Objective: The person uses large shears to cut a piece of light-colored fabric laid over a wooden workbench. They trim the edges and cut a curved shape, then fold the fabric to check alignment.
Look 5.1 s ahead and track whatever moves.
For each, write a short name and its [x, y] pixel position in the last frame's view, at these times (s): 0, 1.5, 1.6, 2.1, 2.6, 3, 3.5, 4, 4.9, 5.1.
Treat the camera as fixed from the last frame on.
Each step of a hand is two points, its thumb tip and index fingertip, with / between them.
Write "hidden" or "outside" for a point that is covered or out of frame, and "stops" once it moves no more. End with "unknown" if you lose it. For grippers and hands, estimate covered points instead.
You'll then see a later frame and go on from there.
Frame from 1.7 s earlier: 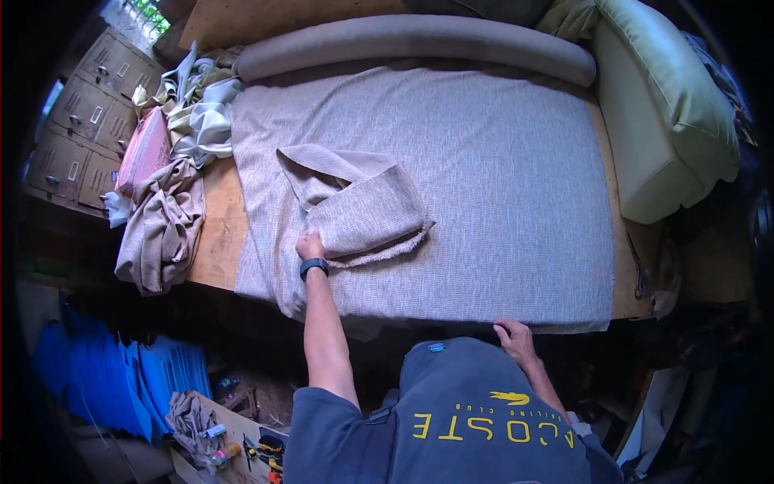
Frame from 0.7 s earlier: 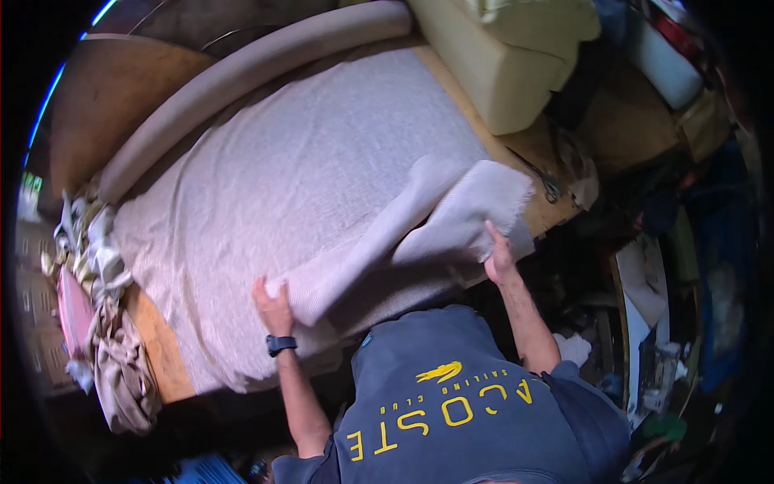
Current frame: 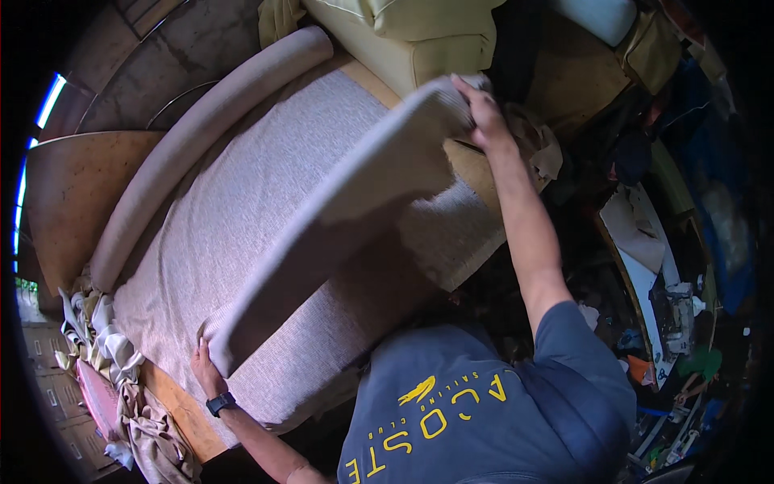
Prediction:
light beige fabric piece: [345, 206] [249, 171] [222, 163] [349, 230] [362, 226] [342, 219] [323, 188] [352, 200] [369, 211] [374, 210]
left hand: [204, 340]/[212, 339] [102, 310]/[106, 292] [89, 326]/[93, 305] [289, 346]/[297, 346] [285, 346]/[293, 351] [244, 251]/[241, 262] [210, 199]/[208, 210] [285, 326]/[283, 333] [305, 336]/[304, 343] [309, 336]/[307, 342]
right hand: [459, 83]/[445, 86] [308, 39]/[313, 38] [304, 10]/[309, 9] [457, 209]/[462, 216] [450, 213]/[455, 214] [381, 133]/[390, 136] [343, 82]/[352, 78] [472, 207]/[473, 205] [482, 221]/[488, 225] [484, 220]/[490, 225]

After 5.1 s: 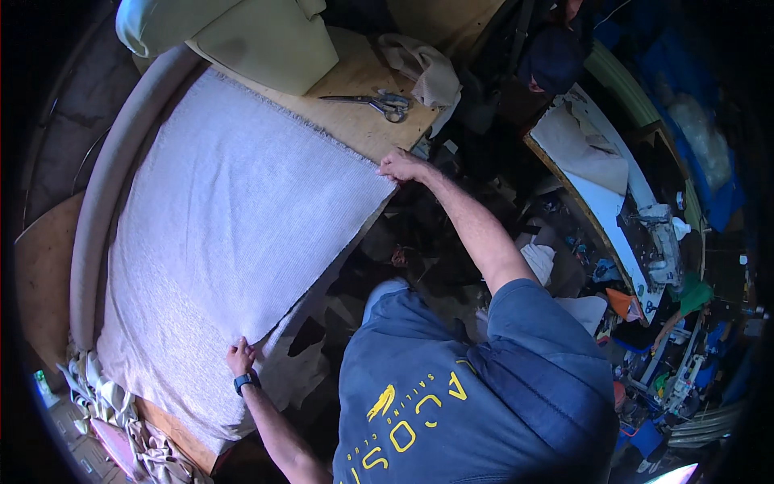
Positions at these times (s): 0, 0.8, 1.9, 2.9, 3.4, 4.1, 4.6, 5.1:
light beige fabric piece: [252, 200] [246, 198] [249, 202] [251, 203] [264, 210] [270, 217] [268, 211] [266, 212]
left hand: [239, 337]/[239, 343] [243, 339]/[243, 348] [246, 339]/[243, 348] [246, 341]/[237, 344] [213, 302]/[201, 302] [166, 259]/[162, 265] [163, 256]/[156, 263] [162, 256]/[155, 262]
right hand: [373, 174]/[384, 177] [386, 182]/[395, 183] [394, 176]/[397, 179] [392, 177]/[396, 172] [257, 272]/[243, 263] [235, 85]/[236, 79] [240, 76]/[242, 72] [217, 97]/[222, 81]

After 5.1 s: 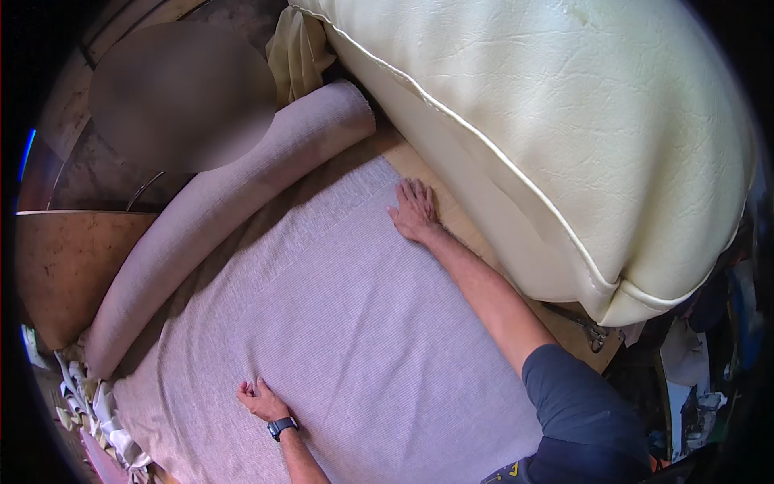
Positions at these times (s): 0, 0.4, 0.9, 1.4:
left hand: [256, 381]/[243, 382] [334, 383]/[307, 368] unknown
right hand: [388, 209]/[398, 187] [391, 253]/[404, 223] [496, 381]/[513, 349] [566, 396]/[568, 389]

